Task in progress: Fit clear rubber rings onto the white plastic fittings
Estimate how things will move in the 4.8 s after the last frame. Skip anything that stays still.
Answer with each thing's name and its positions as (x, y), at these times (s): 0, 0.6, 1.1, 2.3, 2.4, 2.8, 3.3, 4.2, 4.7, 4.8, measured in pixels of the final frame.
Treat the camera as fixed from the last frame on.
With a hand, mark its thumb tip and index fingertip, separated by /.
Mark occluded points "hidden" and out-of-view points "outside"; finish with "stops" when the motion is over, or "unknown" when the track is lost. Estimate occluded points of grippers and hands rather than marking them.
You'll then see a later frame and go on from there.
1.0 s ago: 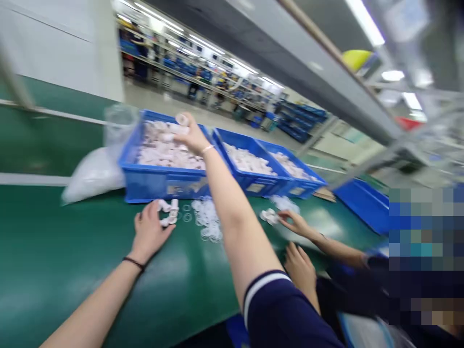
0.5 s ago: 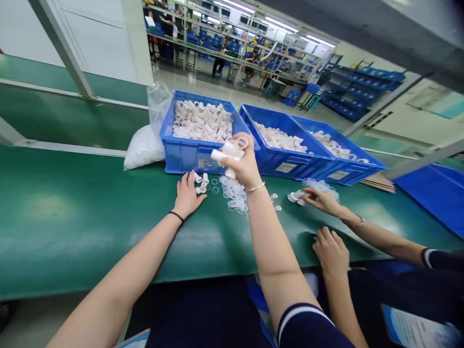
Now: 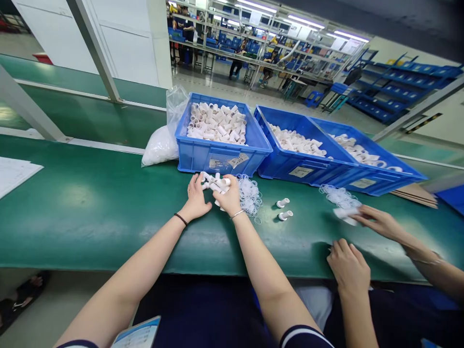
handful of white plastic fittings: (225, 171) (212, 185) (217, 190) (210, 181) stops
white plastic fitting: hidden hidden hidden (190, 177) (171, 171) (193, 177) (216, 192) (217, 198) stops
clear rubber ring: hidden hidden hidden hidden (218, 207) (207, 208) (224, 197) stops
left hand: (210, 202)/(203, 174) (215, 203)/(207, 177) (217, 199)/(216, 191) (189, 181)/(186, 175) (176, 176)/(173, 172) (190, 178)/(193, 179) (219, 195)/(218, 187) (224, 201)/(220, 195) (224, 202)/(221, 197) (224, 204)/(221, 200)

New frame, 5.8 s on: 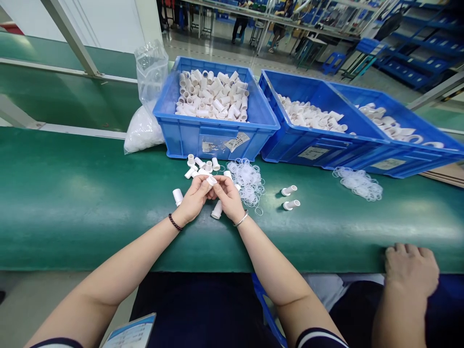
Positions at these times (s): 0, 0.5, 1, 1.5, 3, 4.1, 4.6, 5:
white plastic fitting: (211, 182) (217, 184) (227, 184) hidden (238, 191) (236, 195) (234, 190) (233, 191)
white plastic fitting: (178, 197) (178, 197) (147, 201) (242, 214) (220, 194) (219, 190) stops
clear rubber ring: hidden hidden hidden hidden (226, 192) (223, 185) (219, 182) (218, 182)
left hand: (210, 182)/(211, 181) (218, 194)/(218, 175) (159, 200)/(156, 188) (239, 227)/(252, 224) (226, 197)/(221, 192) (223, 186)/(221, 183) (215, 182)/(215, 181) (214, 182)/(215, 179)
right hand: (215, 185)/(212, 180) (226, 179)/(222, 177) (235, 175)/(225, 169) unknown

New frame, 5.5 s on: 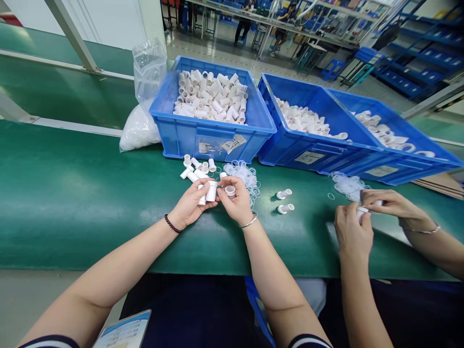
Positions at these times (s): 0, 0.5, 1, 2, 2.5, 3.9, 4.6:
white plastic fitting: (230, 191) (228, 182) (221, 180) (273, 188) (292, 191) (286, 193) (286, 193)
white plastic fitting: (212, 191) (214, 188) (211, 186) hidden hidden (291, 209) (291, 209)
white plastic fitting: (202, 196) (202, 192) (200, 192) (204, 195) (204, 196) (210, 193) (217, 200)
clear rubber ring: hidden hidden hidden hidden hidden (245, 178) (224, 199)
left hand: (211, 183)/(212, 180) (213, 184)/(213, 180) (213, 186)/(210, 180) (218, 194)/(217, 189) (209, 189)/(211, 184) (218, 195)/(215, 187) (222, 207)/(222, 199)
right hand: (220, 192)/(222, 182) (223, 186)/(239, 172) (223, 184)/(225, 173) unknown

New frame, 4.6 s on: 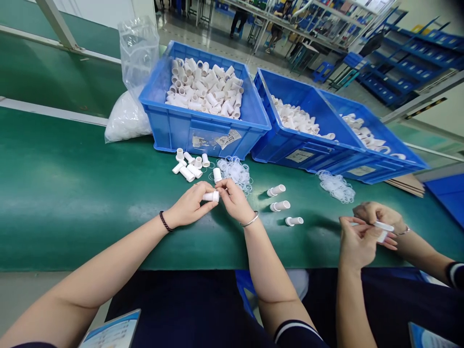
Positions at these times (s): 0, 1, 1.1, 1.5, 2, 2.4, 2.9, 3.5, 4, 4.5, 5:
white plastic fitting: (210, 196) (207, 192) (210, 192) (231, 192) (255, 193) (255, 191) (230, 194) (230, 192) (226, 190) (218, 177) (212, 180)
white plastic fitting: hidden hidden hidden (222, 188) (216, 192) (210, 186) (211, 196) (212, 191) (206, 196) (208, 191) (204, 185)
clear rubber ring: (217, 194) (211, 186) hidden hidden hidden hidden hidden hidden hidden hidden hidden
clear rubber ring: hidden hidden hidden hidden (244, 193) (244, 191) (218, 195) (217, 190) (211, 189) hidden hidden
left hand: (216, 203)/(215, 195) (208, 184)/(211, 185) (208, 185)/(209, 181) (218, 204)/(225, 196) (216, 196)/(214, 189) (214, 188)/(215, 182) (217, 201)/(215, 195) (214, 192)/(215, 190) (208, 185)/(211, 193) (210, 187)/(213, 182) (198, 178)/(213, 179)
right hand: (219, 189)/(216, 189) (213, 189)/(210, 185) (216, 188)/(214, 184) (250, 177)/(249, 179) (272, 205)/(265, 204) (281, 210)/(277, 211) (221, 193)/(219, 193) (219, 190)/(217, 189) (218, 189)/(216, 184) (202, 197)/(210, 173) (202, 202)/(197, 197)

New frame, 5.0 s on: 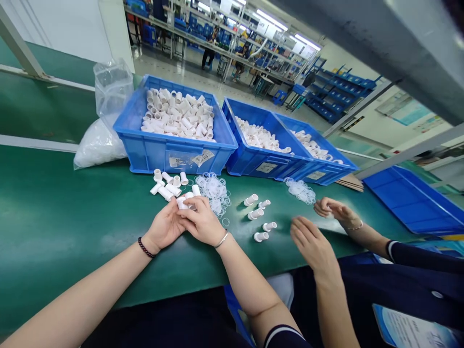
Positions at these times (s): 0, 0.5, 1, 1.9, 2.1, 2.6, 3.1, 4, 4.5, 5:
white plastic fitting: (190, 197) (272, 198) hidden hidden hidden hidden hidden hidden hidden hidden
white plastic fitting: (196, 190) (196, 190) (196, 190) (196, 190) (196, 190) (195, 189) (183, 201) (181, 204) (185, 212) (181, 205)
left hand: (177, 197)/(191, 197) (187, 207)/(202, 204) (193, 212)/(200, 206) (192, 212)/(193, 206) (190, 212)/(194, 207) (190, 213)/(194, 207) (187, 204)/(184, 193) (190, 206)/(186, 197) (191, 215)/(189, 211) (182, 200)/(182, 200)
right hand: (182, 220)/(177, 215) (274, 203)/(276, 194) (285, 221)/(286, 220) (247, 194)/(247, 190) (220, 199)/(218, 193) (192, 195)/(190, 197) (192, 204)/(188, 204) (194, 197)/(189, 196) (189, 201)/(187, 200) (187, 197)/(183, 199)

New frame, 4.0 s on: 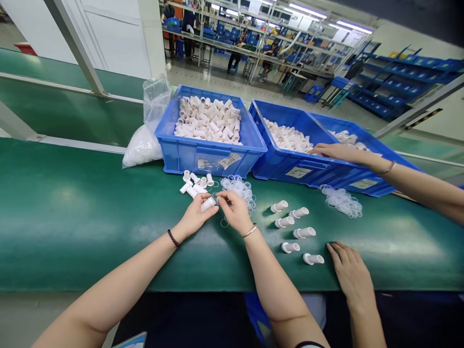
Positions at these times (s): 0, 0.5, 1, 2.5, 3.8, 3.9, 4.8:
white plastic fitting: (208, 204) (212, 211) (208, 205) (199, 198) (234, 195) (240, 210) hidden
clear rubber ring: hidden hidden hidden hidden hidden (234, 193) (215, 202)
left hand: (217, 206)/(213, 198) (217, 215)/(216, 211) (210, 200)/(209, 200) (197, 189)/(204, 192) (201, 198)/(206, 189) (194, 195)/(200, 191) (217, 208)/(214, 200)
right hand: (221, 198)/(216, 196) (216, 201)/(214, 200) (215, 198)/(210, 199) (205, 213)/(204, 205) (233, 190)/(234, 186) (233, 193)/(232, 192) (217, 202)/(217, 202)

